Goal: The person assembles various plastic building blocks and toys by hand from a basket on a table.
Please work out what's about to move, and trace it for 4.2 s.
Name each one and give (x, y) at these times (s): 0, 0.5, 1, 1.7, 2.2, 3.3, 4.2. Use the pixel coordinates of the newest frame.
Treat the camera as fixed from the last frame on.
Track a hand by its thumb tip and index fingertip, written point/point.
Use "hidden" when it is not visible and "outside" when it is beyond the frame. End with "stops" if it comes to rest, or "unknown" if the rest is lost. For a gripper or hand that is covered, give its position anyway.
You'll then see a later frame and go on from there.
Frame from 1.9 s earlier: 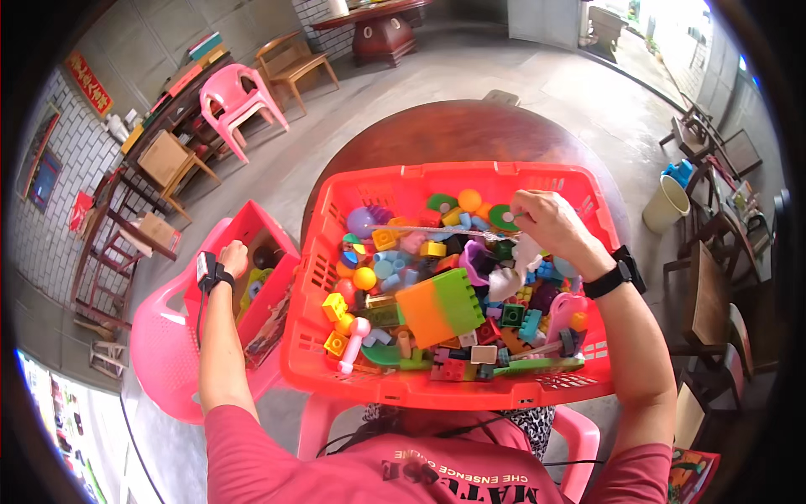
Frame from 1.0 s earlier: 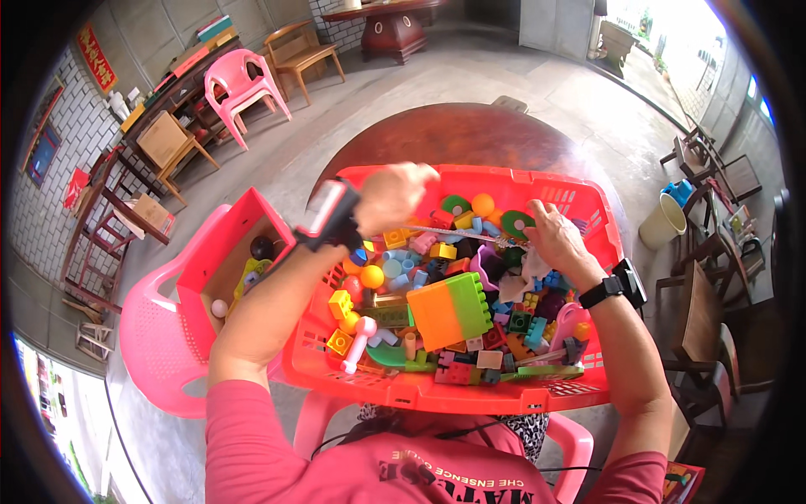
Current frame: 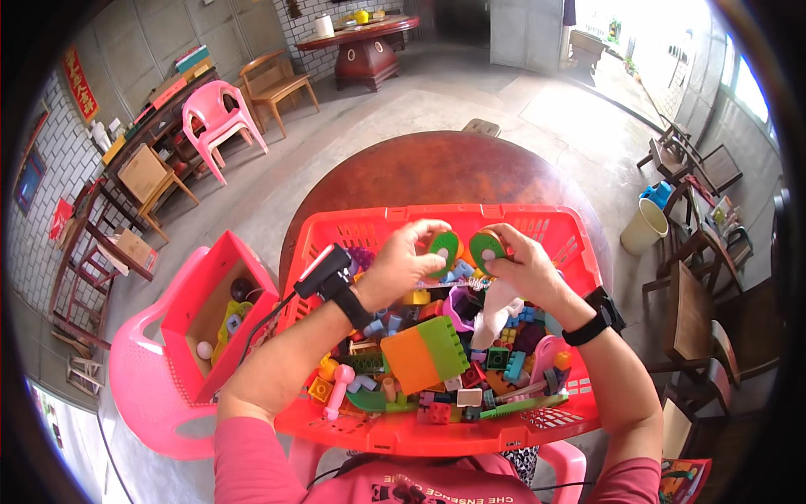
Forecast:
toy kiwi half: (442, 249) (453, 250) (464, 257) (462, 251) (467, 258) stops
white wipe: (494, 312) (491, 311) (486, 320) (480, 313) (477, 322) (472, 331) (483, 323)
left hand: (443, 259)/(448, 228) (459, 255)/(465, 230) (476, 280)/(465, 237) (475, 287)/(471, 224) (475, 291)/(476, 230) (481, 291)/(487, 235) (476, 282)/(481, 238)
right hand: (487, 262)/(483, 235) (485, 266)/(482, 233) (479, 287)/(484, 229) (482, 289)/(486, 225) (482, 295)/(490, 231) (490, 300)/(491, 233) (487, 294)/(484, 232)

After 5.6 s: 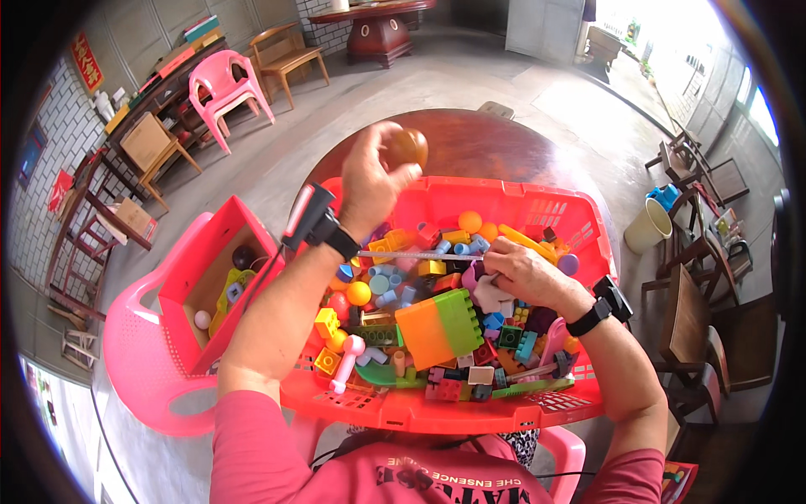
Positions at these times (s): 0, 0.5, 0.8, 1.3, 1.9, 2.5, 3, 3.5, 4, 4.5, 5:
toy kiwi half: (398, 150) (228, 249) (224, 299) hidden hidden hidden hidden (257, 259) stops
toy kiwi half: (416, 149) (236, 249) (230, 299) hidden hidden hidden hidden (263, 260) stops
white wipe: (492, 295) (489, 294) (489, 294) (488, 295) (472, 303) (472, 298) (480, 284) (492, 295) (475, 286) (484, 284) (477, 303)
blue, green and yellow puzzle toy: (346, 270) (346, 270) (346, 270) (346, 270) (346, 270) (348, 262) (417, 256) (474, 242) (459, 261) (457, 241) (466, 249)
left hand: (414, 168)/(398, 134) (239, 258)/(221, 241) (232, 304)/(218, 290) (261, 259)/(259, 239) (337, 317)/(348, 307) (329, 252)/(338, 243) (413, 291)/(418, 270) (487, 236)/(471, 239) (470, 227)/(474, 247) (471, 228)/(462, 235) (483, 240)/(468, 241)
right hand: (499, 281)/(495, 273) (493, 279)/(477, 275) (494, 281)/(484, 276) (495, 282)/(483, 276) (484, 293)/(474, 283) (483, 289)/(475, 280) (475, 285)/(480, 261) (474, 273)/(481, 267) (467, 281)/(486, 260) (475, 283)/(484, 260) (468, 286)/(475, 272)

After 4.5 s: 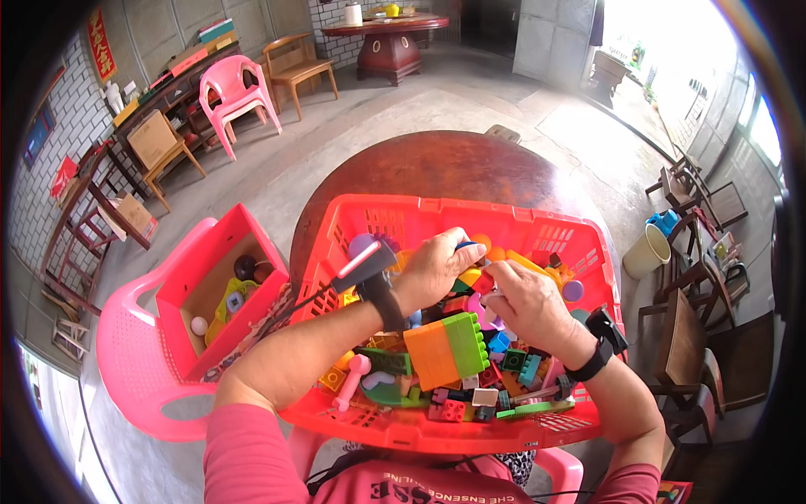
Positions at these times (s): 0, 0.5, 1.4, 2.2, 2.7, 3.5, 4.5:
white wipe: (492, 307) (486, 326) (505, 287) (474, 328) (474, 320) (490, 321) (503, 316)
blue, green and yellow puzzle toy: (469, 265) (478, 274) (462, 273) (473, 284) (471, 290) (470, 302) (478, 286)
left hand: (483, 252)/(472, 259) (496, 265)/(479, 265) (465, 237)/(469, 256) (484, 284)/(473, 279) (480, 260)/(474, 281) (485, 266)/(480, 276) (489, 296)/(490, 279)
right hand: (484, 307)/(493, 284) (479, 309)/(484, 296) (496, 298)/(511, 260) (469, 300)/(483, 299) (466, 285)/(469, 300) (479, 289)/(474, 300) (484, 306)/(493, 293)

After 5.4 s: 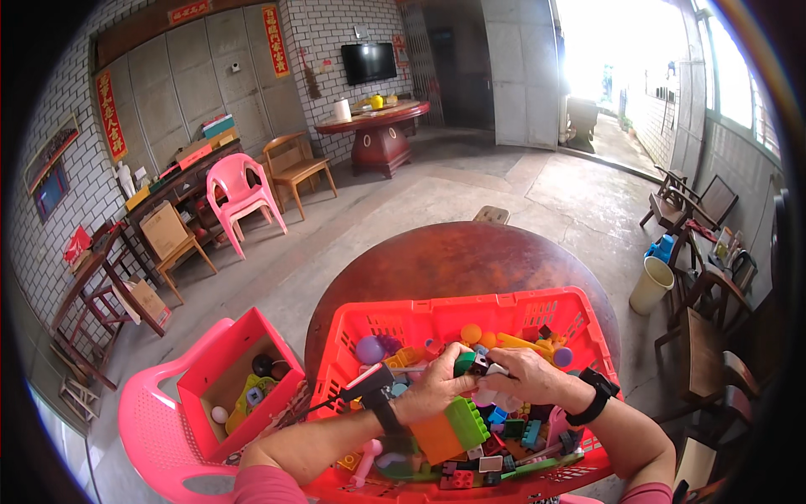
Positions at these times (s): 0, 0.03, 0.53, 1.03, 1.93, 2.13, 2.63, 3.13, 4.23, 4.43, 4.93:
white wipe: (497, 393) (498, 393) (489, 390) (497, 385) (497, 395) (494, 390) (501, 387) (505, 398) (500, 410) (502, 402) (491, 397)
left hand: (483, 378)/(475, 361) (484, 380)/(474, 361) (467, 388)/(467, 358) (478, 368)/(478, 361) (474, 354)/(475, 361) (464, 348)/(479, 372) (483, 384)/(475, 350) (488, 399)/(487, 340) (475, 400)/(472, 364) (483, 392)/(476, 348) (480, 367)/(476, 353)
right hand: (481, 385)/(490, 369) (481, 388)/(491, 371) (477, 393)/(488, 369) (484, 381)/(490, 366) (472, 383)/(483, 372) (483, 377)/(495, 362) (487, 380)/(495, 359) (480, 373)/(483, 376) (477, 374)/(467, 383) (480, 376)/(483, 366) (480, 385)/(488, 365)

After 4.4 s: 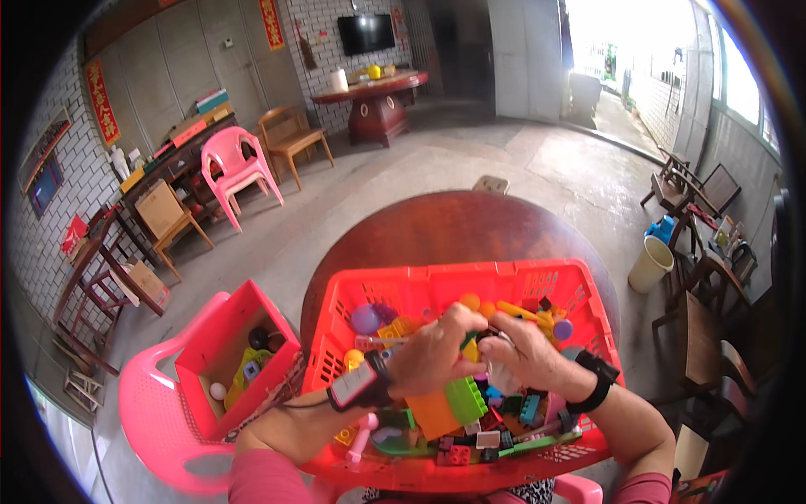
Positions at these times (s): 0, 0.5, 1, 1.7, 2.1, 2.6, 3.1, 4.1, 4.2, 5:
white wipe: (501, 375) (489, 370) (488, 381) (480, 377) (478, 374) (522, 348) (483, 374) (475, 395) (483, 390) (483, 372)
blue, green and yellow puzzle toy: (475, 345) (474, 335) (469, 352) (471, 350) (470, 347) (448, 323) (466, 332) (438, 302) (435, 299) (478, 341)
left hand: (481, 364)/(475, 318) (479, 338)/(475, 323) (481, 331)/(474, 323) (471, 318)/(473, 328) (475, 324)/(469, 330) (451, 299)/(456, 302) (483, 337)/(474, 332) (449, 309)/(448, 304) (443, 298)/(445, 298) (487, 347)/(473, 334)
right hand: (479, 347)/(482, 337) (478, 357)/(487, 336) (470, 354)/(470, 338) (468, 353)/(479, 345) (466, 353)/(479, 339) (503, 339)/(509, 312) (470, 358)/(482, 346) (465, 393)/(471, 381) (470, 384)/(475, 368) (472, 358)/(488, 342)

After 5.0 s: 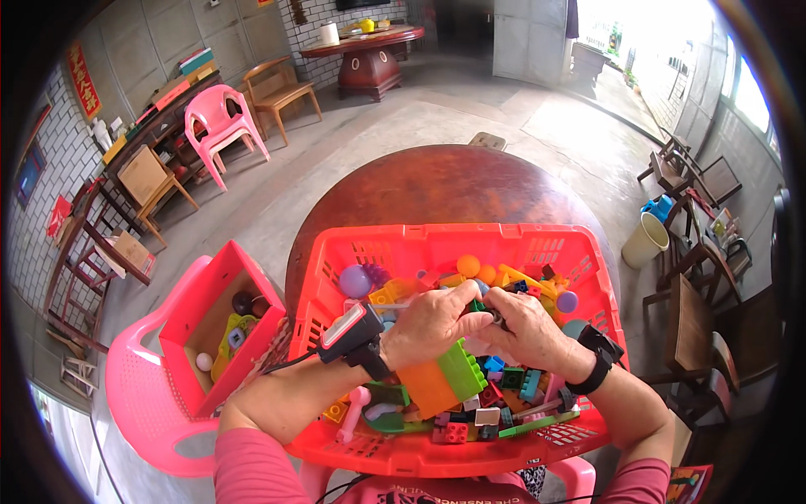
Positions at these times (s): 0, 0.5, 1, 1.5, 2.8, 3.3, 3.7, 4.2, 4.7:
white wipe: (485, 345) (482, 346) (491, 355) (491, 348) (488, 315) (472, 302) (474, 296) (492, 282) (492, 297)
pink building block: hidden hidden hidden hidden hidden (465, 277) (460, 295) (486, 317) (469, 322)
left hand: (491, 318)/(474, 302) (485, 301)/(467, 310) (489, 320)/(478, 301) (486, 293)/(469, 306) (411, 308)/(403, 300) (465, 292)/(460, 262) (479, 319)/(486, 286) (480, 332)/(478, 273) (475, 326)/(472, 297)
right hand: (474, 329)/(490, 311) (469, 334)/(488, 322) (478, 337)/(495, 326) (478, 327)/(486, 324) (506, 312)/(496, 298) (494, 316)/(491, 301) (486, 307)/(490, 288) (496, 293)/(497, 287) (492, 296)/(484, 290)

